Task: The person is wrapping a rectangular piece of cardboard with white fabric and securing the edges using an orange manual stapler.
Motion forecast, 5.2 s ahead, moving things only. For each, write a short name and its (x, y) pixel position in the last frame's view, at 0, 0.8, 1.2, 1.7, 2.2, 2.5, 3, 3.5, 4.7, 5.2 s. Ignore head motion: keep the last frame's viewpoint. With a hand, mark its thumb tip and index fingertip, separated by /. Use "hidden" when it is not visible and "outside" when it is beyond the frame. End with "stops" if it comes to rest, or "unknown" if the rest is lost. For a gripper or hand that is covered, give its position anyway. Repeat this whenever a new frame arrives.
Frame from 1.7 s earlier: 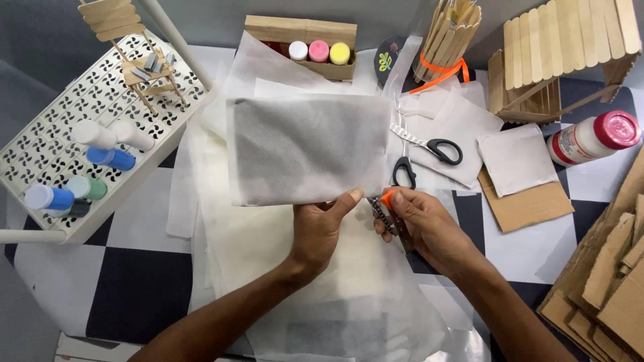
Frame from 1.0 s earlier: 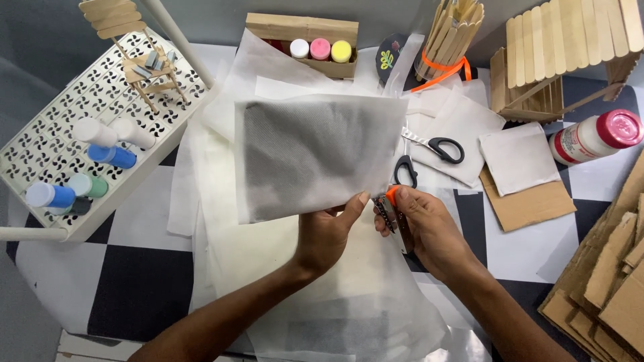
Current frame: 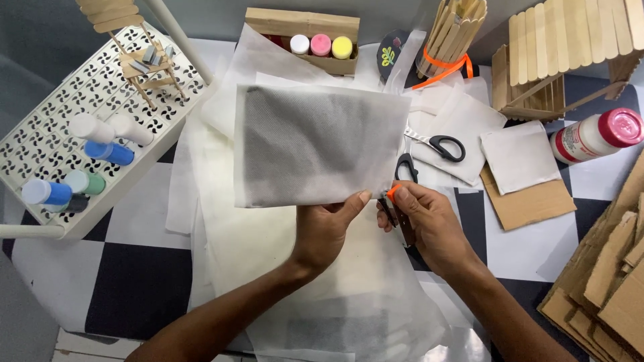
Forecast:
white fabric-wrapped cardboard: (318, 147) (320, 145) (334, 140) (315, 138) (329, 148) (333, 163) (335, 171) (329, 164) (342, 145) (329, 148)
orange and metal stapler: (399, 212) (397, 217) (409, 217) (427, 195) (424, 200) (425, 197) (426, 197) (427, 198) (435, 199) (417, 205)
left hand: (365, 198)/(357, 177) (366, 198)/(357, 180) (381, 194)/(378, 188) (368, 188)/(369, 179) (375, 199)/(377, 183) (375, 204)/(376, 188) (380, 202)/(384, 184) (378, 201)/(384, 182) (378, 193)/(383, 196) (380, 205)/(372, 197)
right hand: (396, 183)/(377, 190) (390, 186)/(376, 202) (391, 195)/(393, 212) (407, 189)/(409, 169) (396, 199)/(412, 172) (395, 197)/(415, 170) (396, 198)/(415, 171) (397, 195)/(414, 171) (402, 196)/(419, 176) (387, 209)/(396, 189)

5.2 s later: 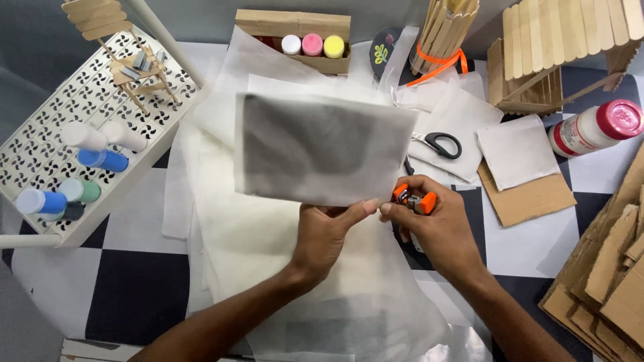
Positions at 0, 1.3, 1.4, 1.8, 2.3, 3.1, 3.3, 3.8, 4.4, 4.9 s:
white fabric-wrapped cardboard: (322, 150) (298, 140) (299, 138) (300, 140) (301, 140) (303, 141) (307, 143) (315, 151) (322, 148) (321, 146)
orange and metal stapler: (413, 205) (430, 174) (430, 173) (438, 167) (439, 170) (449, 183) (430, 190) stops
left hand: (375, 206)/(367, 199) (360, 195)/(349, 172) (361, 193)/(351, 171) (361, 192)/(348, 168) (362, 192)/(346, 166) (363, 193)/(348, 167) (368, 194)/(352, 166) (373, 199)/(370, 178) (378, 203)/(374, 180) (381, 202)/(367, 178)
right hand: (383, 210)/(392, 189) (412, 167)/(431, 147) (416, 164)/(434, 143) (425, 156)/(441, 139) (424, 163)/(439, 155) (401, 193)/(412, 188) (386, 202)/(385, 192) (380, 203)/(381, 193) (379, 204)/(384, 182) (385, 202)/(391, 185)

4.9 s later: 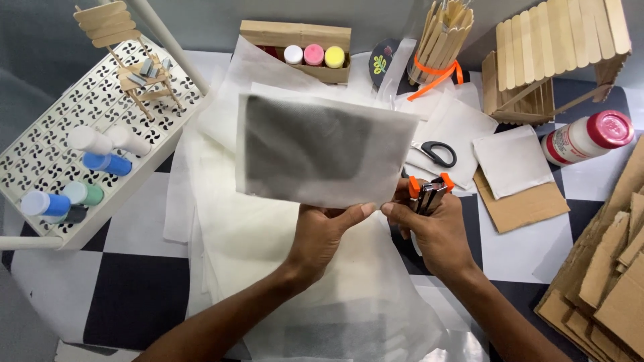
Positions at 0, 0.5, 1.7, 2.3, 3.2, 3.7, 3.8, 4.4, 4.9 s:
white fabric-wrapped cardboard: (323, 152) (293, 146) (310, 159) (306, 155) (351, 142) (357, 121) (354, 114) (353, 107) (357, 116)
orange and metal stapler: (428, 195) (393, 206) (397, 227) (399, 221) (460, 191) (453, 196) (448, 195) (449, 196) (437, 201)
left hand: (382, 206)/(367, 183) (354, 192)/(345, 170) (373, 204)/(359, 183) (368, 202)/(354, 178) (370, 226)/(359, 199) (373, 198)/(363, 173) (367, 194)/(358, 170) (344, 198)/(345, 172) (334, 195)/(337, 169)
right hand: (384, 207)/(391, 190) (403, 189)/(375, 202) (378, 203)/(375, 216) (397, 192)/(378, 210) (421, 184)/(433, 166) (413, 188)/(425, 173) (411, 189)/(423, 174) (409, 187)/(418, 179) (396, 202)/(405, 194)

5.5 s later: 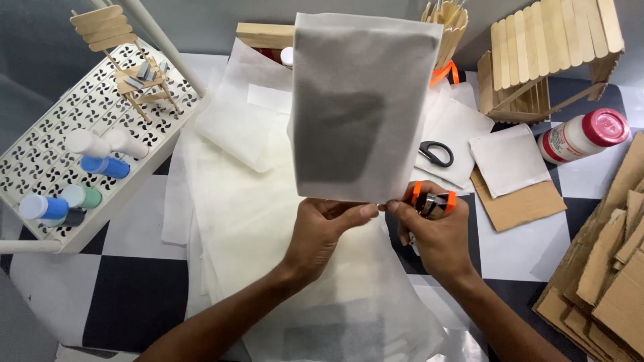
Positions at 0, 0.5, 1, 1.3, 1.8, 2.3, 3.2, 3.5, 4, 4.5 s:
white fabric-wrapped cardboard: (361, 109) (365, 111) (355, 125) (326, 122) (328, 121) (330, 121) (317, 132) (322, 135) (327, 139) (328, 142)
orange and metal stapler: (430, 206) (416, 209) (417, 207) (403, 197) (420, 192) (412, 185) (392, 224) stops
left hand: (378, 210)/(366, 182) (371, 207)/(358, 183) (376, 209)/(358, 183) (361, 198)/(339, 173) (362, 194)/(337, 167) (363, 194)/(341, 168) (359, 196)/(341, 176) (360, 191)/(344, 179) (364, 190)/(348, 183) (365, 198)/(353, 190)
right hand: (389, 206)/(398, 200) (376, 214)/(384, 208) (377, 212)/(388, 204) (402, 217)/(395, 176) (413, 197)/(425, 171) (411, 186)/(415, 172) (389, 202)/(369, 208) (382, 202)/(365, 209) (381, 204)/(367, 211) (379, 205)/(371, 214)

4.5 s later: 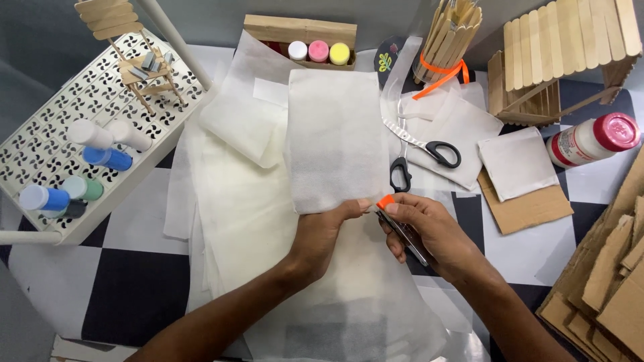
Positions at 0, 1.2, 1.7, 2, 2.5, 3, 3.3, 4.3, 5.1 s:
white fabric-wrapped cardboard: (336, 140) (385, 131) (415, 132) (423, 131) (409, 136) (399, 138) (390, 132) (396, 144) (385, 152)
orange and metal stapler: (401, 229) (465, 185) (472, 189) (477, 192) (461, 196) (452, 196) (433, 201) (436, 206) (427, 213)
left hand: (373, 198)/(360, 189) (349, 204)/(347, 183) (373, 199)/(367, 185) (376, 198)/(366, 189) (369, 193)/(364, 186) (362, 188)/(361, 186) (358, 186)/(356, 181) (377, 199)/(373, 198) (384, 201)/(365, 188)
right hand: (386, 205)/(377, 214) (447, 168)/(448, 155) (436, 179)/(456, 163) (436, 180)/(461, 166) (424, 184)/(444, 174) (418, 181)/(435, 170) (407, 185)/(417, 175) (403, 197)/(419, 185) (387, 204)/(411, 200)

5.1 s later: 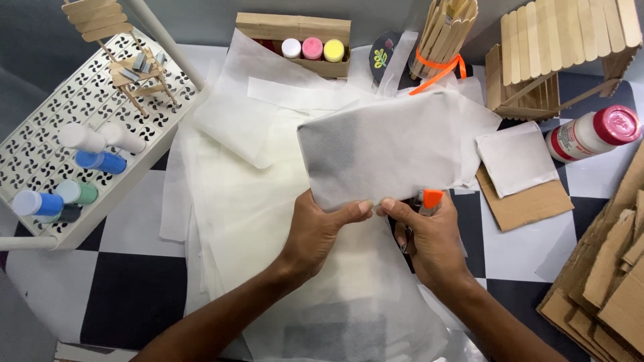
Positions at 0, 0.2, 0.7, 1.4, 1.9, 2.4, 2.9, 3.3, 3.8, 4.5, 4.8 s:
white fabric-wrapped cardboard: (380, 150) (369, 138) (370, 143) (372, 147) (364, 144) (355, 138) (348, 133) (356, 141) (365, 148) stops
orange and metal stapler: (425, 211) (411, 215) (395, 222) (398, 222) (407, 219) (442, 190) (425, 203) (401, 215) (401, 217) stops
left hand: (380, 200)/(362, 186) (370, 192)/(352, 173) (371, 197)/(354, 179) (376, 198)/(357, 179) (368, 196)/(351, 178) (354, 189)/(350, 185) (352, 184)/(347, 177) (361, 191)/(345, 175) (371, 198)/(356, 185) stops
right hand: (384, 202)/(408, 197) (400, 185)/(392, 184) (398, 184)/(380, 201) (398, 182)/(383, 197) (397, 188)/(385, 206) (426, 186)/(433, 179) (429, 195)/(442, 200) (404, 202)/(379, 193) (391, 197)/(375, 202) (394, 186)/(380, 207) (391, 189)/(381, 210)

